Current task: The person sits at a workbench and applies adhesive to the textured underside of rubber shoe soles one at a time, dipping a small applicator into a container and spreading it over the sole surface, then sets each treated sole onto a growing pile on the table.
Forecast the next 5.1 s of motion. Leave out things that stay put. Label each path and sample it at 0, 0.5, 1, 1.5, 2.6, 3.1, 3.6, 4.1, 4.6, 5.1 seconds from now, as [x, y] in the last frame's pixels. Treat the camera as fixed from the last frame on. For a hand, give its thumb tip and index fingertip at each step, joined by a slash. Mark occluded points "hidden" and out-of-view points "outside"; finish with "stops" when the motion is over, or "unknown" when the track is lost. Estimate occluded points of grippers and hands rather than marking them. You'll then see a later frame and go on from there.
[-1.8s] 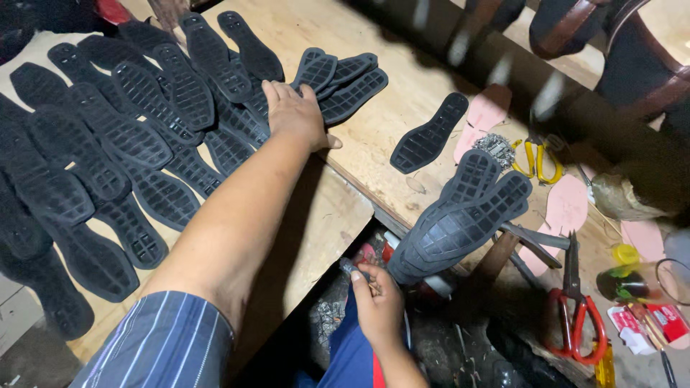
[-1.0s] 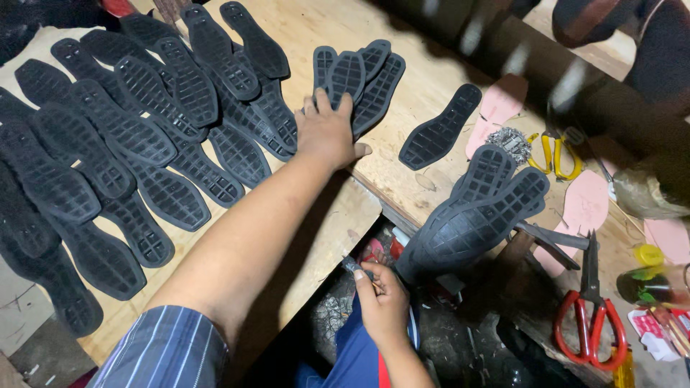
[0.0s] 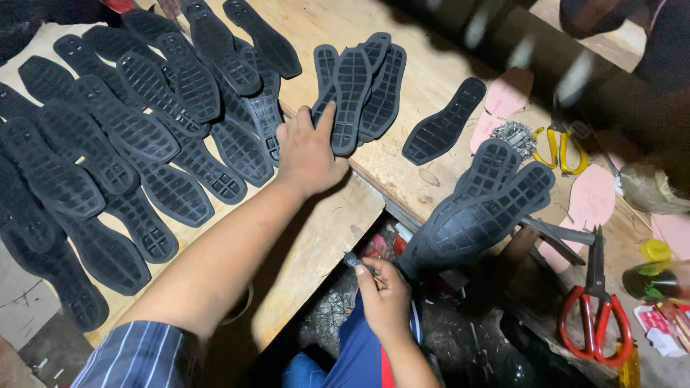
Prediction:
bunch of black rubber soles: [358, 94] [362, 93] [366, 95] [345, 164] [342, 184] stops
black rubber sole with grid texture: [496, 210] [496, 210] [496, 210] [496, 210] [496, 210] [496, 210] [492, 208] outside outside outside
small dark-tipped glue applicator: [360, 265] [361, 266] [361, 266] [372, 261] [377, 257] [370, 260] [374, 254] [377, 248] [290, 275] [268, 258]
left hand: [339, 159]/[326, 105] [368, 118]/[321, 84] [360, 102]/[355, 109] [330, 186]/[309, 177] [283, 141]/[281, 147] [339, 147]/[321, 136] [447, 252]/[453, 220] [234, 300]/[251, 268] outside/[180, 350] outside/[193, 357]
right hand: [361, 269]/[365, 262] [361, 270]/[365, 262] [359, 270]/[364, 263] [373, 266]/[376, 259] [377, 263]/[382, 255] [370, 263]/[374, 256] [373, 265]/[388, 243] [376, 254]/[382, 244] [295, 286]/[295, 270] [273, 267]/[270, 253]

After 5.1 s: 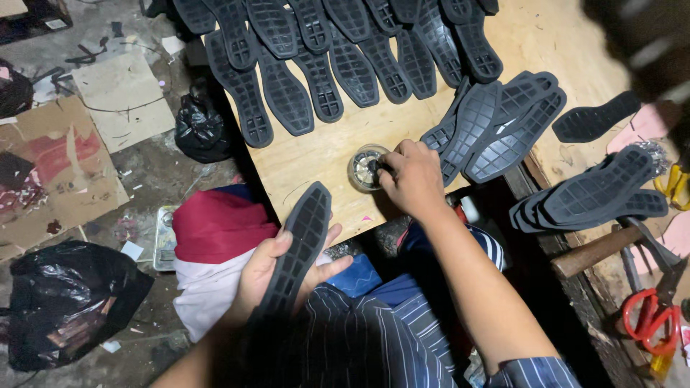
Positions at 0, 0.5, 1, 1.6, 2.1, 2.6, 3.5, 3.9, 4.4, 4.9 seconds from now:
black rubber sole with grid texture: [292, 259] [321, 250] [323, 255] [316, 249] [318, 254] [303, 258] [312, 236] [319, 235] [294, 228] [311, 221]
small dark-tipped glue applicator: [381, 165] [384, 189] [380, 199] [374, 231] [387, 192] [379, 165] [386, 192] [367, 233] [371, 166] [392, 182]
left hand: [285, 233]/[317, 205] [311, 246]/[335, 187] [316, 263]/[344, 195] [292, 247]/[331, 187] [296, 245]/[341, 190] [290, 253]/[310, 218] [289, 239]/[335, 190] [296, 233]/[338, 189] [279, 227]/[301, 179] [287, 236]/[316, 169]
right hand: [382, 174]/[384, 162] [387, 201]/[393, 182] [378, 207]/[383, 192] [379, 230]/[378, 217] [386, 203]/[388, 188] [381, 174]/[385, 162] [385, 206]/[387, 191] [379, 233]/[381, 218] [373, 177]/[376, 164] [396, 194]/[395, 181]

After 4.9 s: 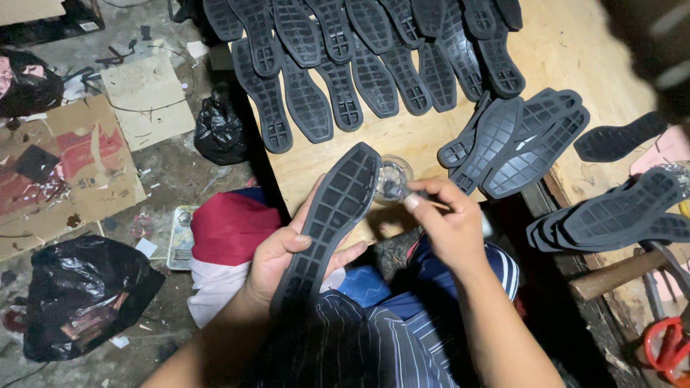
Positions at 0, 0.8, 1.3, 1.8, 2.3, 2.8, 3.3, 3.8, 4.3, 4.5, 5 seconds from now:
black rubber sole with grid texture: [326, 228] [346, 217] [365, 202] [372, 191] [382, 205] [386, 219] [374, 244] [359, 250] [348, 260] [348, 259] [362, 234]
small dark-tipped glue applicator: [408, 194] [372, 245] [384, 235] [369, 282] [365, 268] [391, 236] [409, 225] [355, 262] [412, 205] [422, 199] [369, 232]
left hand: [303, 243]/[333, 177] [323, 227]/[348, 168] [343, 203]/[370, 145] [357, 191]/[379, 130] [377, 194]/[394, 143] [356, 183]/[407, 165] [302, 193]/[395, 189] [315, 199]/[389, 194] [307, 213]/[379, 206] [306, 216]/[378, 209] [320, 184]/[387, 175]
right hand: [411, 206]/[411, 193] [373, 254]/[375, 236] [383, 259]/[385, 240] [377, 289]/[378, 271] [373, 284]/[372, 261] [381, 256]/[388, 240] [421, 248]/[421, 225] [368, 269]/[370, 243] [405, 224]/[411, 207] [416, 218]/[423, 201] [378, 246]/[379, 225]

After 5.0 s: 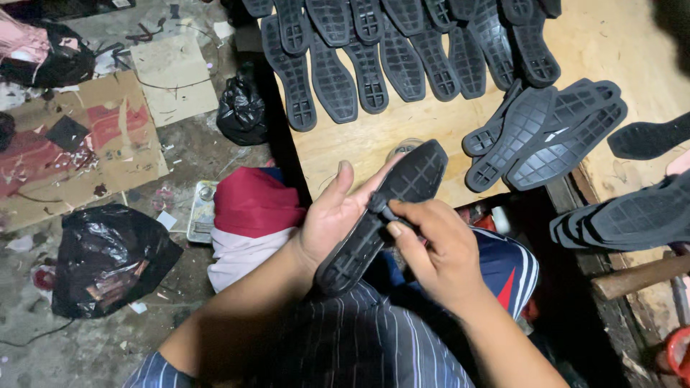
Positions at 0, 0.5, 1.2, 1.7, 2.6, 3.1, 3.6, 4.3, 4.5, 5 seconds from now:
black rubber sole with grid texture: [382, 216] [369, 179] [381, 194] [367, 224] [355, 241] [349, 242] [345, 237] [347, 233] [351, 224] [364, 205]
small dark-tipped glue applicator: [388, 213] [360, 253] [388, 229] [387, 227] [399, 197] [425, 187] [431, 203] [448, 186] [408, 222] [388, 239]
left hand: [343, 161]/[410, 159] [337, 125]/[380, 113] [334, 146]/[401, 143] [342, 178]/[389, 172] [350, 207]/[386, 184] [342, 231]/[379, 182] [334, 234]/[374, 181] [333, 221]/[375, 175] [337, 209]/[374, 159] [348, 191]/[381, 146]
right hand: [396, 229]/[399, 207] [366, 272]/[367, 248] [382, 245]/[385, 224] [398, 234]/[400, 222] [409, 207]/[418, 190] [430, 200]/[434, 186] [438, 205]/[437, 196] [451, 199]/[454, 182] [417, 233]/[418, 215] [398, 242]/[396, 224]

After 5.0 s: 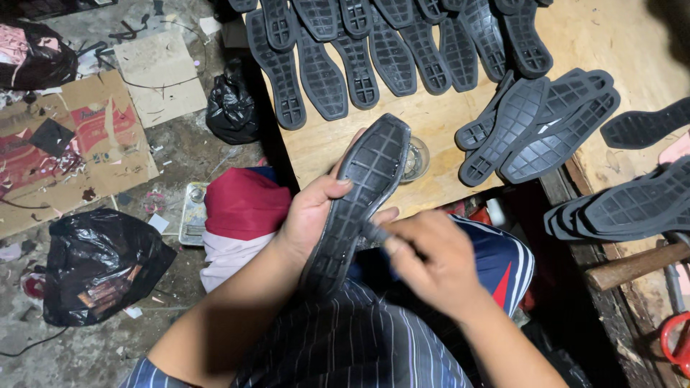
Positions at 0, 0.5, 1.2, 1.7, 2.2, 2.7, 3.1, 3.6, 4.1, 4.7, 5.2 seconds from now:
black rubber sole with grid texture: [357, 204] [369, 181] [347, 171] [531, 151] [643, 87] [619, 98] [642, 95] stops
black rubber sole with grid texture: [640, 197] [640, 197] [640, 197] [640, 197] [640, 197] [640, 197] [640, 197] [662, 185] [344, 228] [310, 250] [338, 230]
small dark-tipped glue applicator: [383, 237] [386, 212] [448, 224] [473, 235] [456, 233] [454, 237] [448, 229] [460, 224] [471, 218] [405, 164] [424, 161]
left hand: [341, 189]/[373, 143] [354, 157]/[381, 112] [338, 183]/[345, 133] [492, 182]/[520, 116] [635, 99]/[627, 69] [589, 116]/[582, 75] [610, 186]/[595, 163] [629, 199]/[654, 164] [338, 219]/[371, 197] [299, 237]/[327, 203] [330, 227]/[358, 180]
right hand: [392, 240]/[390, 222] [394, 236]/[394, 219] [456, 238]/[449, 221] [473, 244]/[474, 232] [456, 240]/[459, 227] [452, 240]/[455, 228] [448, 238]/[452, 226] [457, 235]/[460, 227] [465, 226]/[470, 214] [404, 172]/[405, 160] [430, 174]/[430, 159]

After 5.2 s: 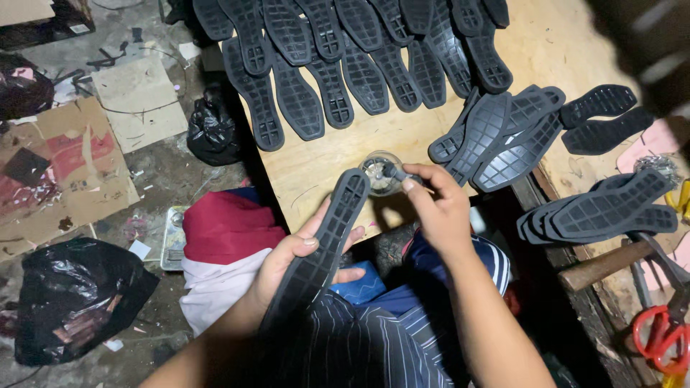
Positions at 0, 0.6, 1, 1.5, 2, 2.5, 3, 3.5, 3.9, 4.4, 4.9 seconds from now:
black rubber sole with grid texture: [320, 248] [331, 257] [326, 254] [321, 249] [311, 231] [324, 225] [336, 211] [352, 175] [355, 168] [366, 190] [371, 197]
small dark-tipped glue applicator: [401, 176] [385, 195] [387, 202] [393, 198] [383, 177] [374, 208] [376, 223] [357, 257] [357, 257] [352, 256] [342, 263]
left hand: [311, 246]/[338, 197] [324, 256]/[350, 207] [314, 255]/[343, 202] [300, 248]/[342, 203] [287, 230]/[329, 187] [292, 232]/[342, 183] [303, 213]/[351, 166] [323, 174]/[360, 127] [333, 164]/[365, 116] [353, 177]/[385, 153] [329, 165]/[387, 152]
right hand: [407, 188]/[407, 173] [386, 206]/[391, 190] [401, 207]/[402, 198] [398, 214]/[398, 200] [383, 187]/[386, 176] [388, 214]/[384, 200] [380, 234]/[378, 219] [369, 259]/[369, 242] [367, 266]/[366, 249] [360, 270]/[356, 249] [360, 261]/[356, 242]

